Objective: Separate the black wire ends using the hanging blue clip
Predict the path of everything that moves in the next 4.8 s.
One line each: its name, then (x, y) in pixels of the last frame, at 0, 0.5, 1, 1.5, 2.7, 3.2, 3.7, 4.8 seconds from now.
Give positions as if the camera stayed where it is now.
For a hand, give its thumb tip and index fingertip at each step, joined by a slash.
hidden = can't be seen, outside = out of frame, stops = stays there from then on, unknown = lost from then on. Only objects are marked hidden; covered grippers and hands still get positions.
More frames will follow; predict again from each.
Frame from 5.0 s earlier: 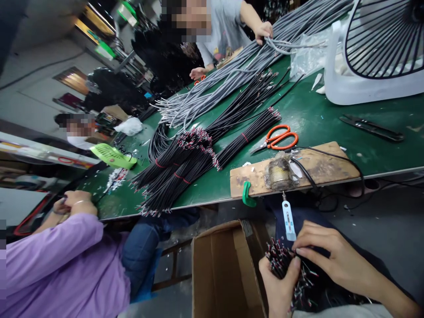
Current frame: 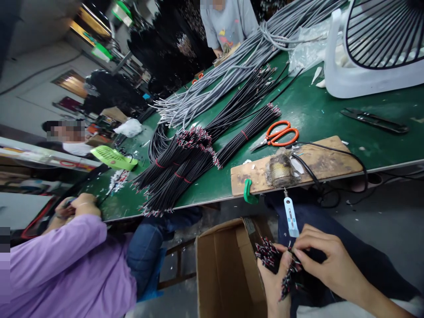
bundle of black wires: (277, 263) (278, 264) (275, 262) (276, 261) (276, 261) (279, 258) (284, 254) (273, 247)
right hand: (294, 246)/(294, 259) (295, 246)/(294, 258) (294, 247)/(289, 249) (299, 244)/(290, 242) (297, 252)/(287, 244) unknown

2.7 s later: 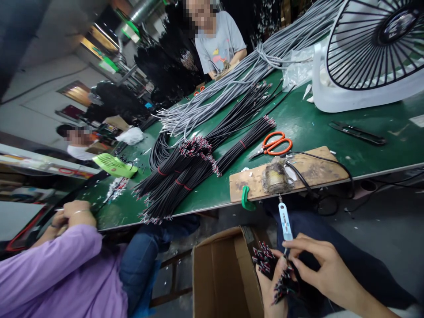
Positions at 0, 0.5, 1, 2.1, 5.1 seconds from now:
bundle of black wires: (273, 267) (276, 263) (280, 258) (270, 251) (271, 257)

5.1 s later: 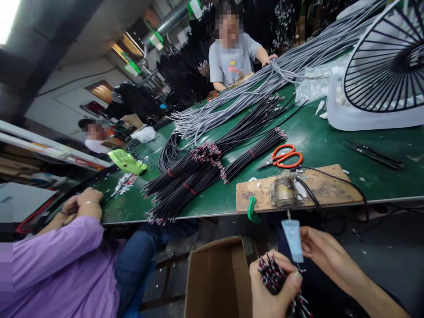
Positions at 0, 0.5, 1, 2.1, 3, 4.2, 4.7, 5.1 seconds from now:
bundle of black wires: (274, 278) (282, 284) (282, 285) (278, 285) (276, 279) (286, 273) (278, 288) (280, 288)
left hand: (294, 273)/(289, 277) (303, 276)/(284, 270) unknown
right hand: (306, 231)/(295, 241) (297, 263)/(299, 276) (301, 263)/(300, 273) (300, 249)/(303, 262) (305, 224)/(292, 242) unknown

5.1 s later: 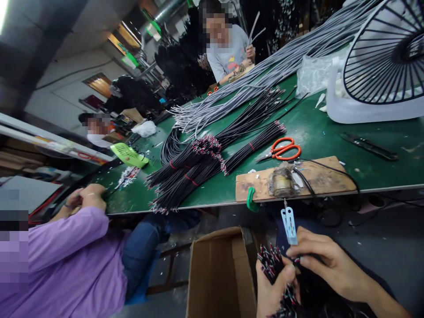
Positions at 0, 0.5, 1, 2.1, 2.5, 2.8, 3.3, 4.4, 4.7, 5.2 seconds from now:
bundle of black wires: (276, 269) (279, 267) (278, 267) (269, 255) (275, 262) (275, 265) (274, 267) (278, 271) (276, 271) (275, 264)
left hand: (292, 265)/(289, 273) (296, 268)/(295, 276) (296, 265)/(291, 271) (286, 250)/(285, 261) (289, 257)/(286, 261) (288, 255)/(278, 254) (287, 255)/(285, 263) (293, 255)/(293, 269) (291, 253)/(290, 267) (290, 253)/(285, 262)
right hand: (297, 259)/(287, 258) (301, 257)/(298, 265) (301, 257)/(298, 268) (297, 207)/(282, 219) (299, 248)/(304, 255) (295, 246)/(299, 260) (302, 246)/(298, 249) (295, 249)/(295, 259) (294, 253)/(295, 259) (295, 247)/(297, 259)

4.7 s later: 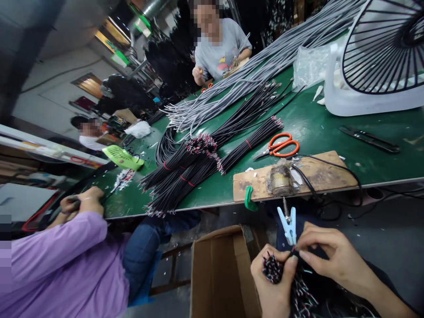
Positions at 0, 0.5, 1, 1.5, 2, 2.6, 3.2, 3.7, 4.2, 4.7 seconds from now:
bundle of black wires: (277, 272) (276, 265) (267, 274) (269, 261) (279, 271) (287, 272) (281, 272) (278, 271) (272, 270) (270, 271)
left hand: (292, 253)/(291, 266) (291, 253)/(286, 261) (296, 263)/(293, 264) (290, 250)/(292, 256) (294, 266)/(288, 266) (302, 268)/(292, 263) (293, 260)/(286, 262) (289, 259)/(282, 258) (283, 254)/(283, 268) (289, 261)/(287, 269)
right hand: (295, 252)/(296, 259) (296, 246)/(299, 259) (292, 211)/(276, 220) (294, 205)/(277, 219) (293, 253)/(297, 261) (293, 257)/(294, 259) (296, 257)/(295, 260) (295, 245)/(296, 257) (298, 250)/(297, 261) (294, 221)/(293, 232)

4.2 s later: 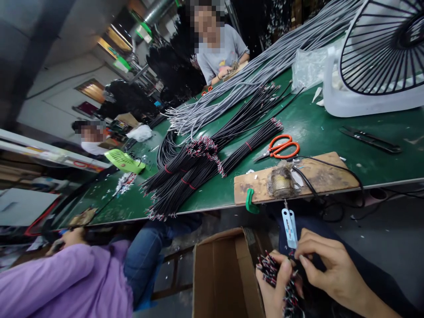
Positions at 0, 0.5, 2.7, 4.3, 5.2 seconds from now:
bundle of black wires: (274, 274) (273, 275) (277, 276) hidden (270, 264)
left hand: (285, 257)/(285, 272) (291, 265)/(290, 273) (289, 265)/(284, 269) unknown
right hand: (301, 254)/(300, 265) (296, 224)/(294, 234) (297, 257)/(292, 262) (297, 232)/(292, 239) (300, 217)/(292, 225)

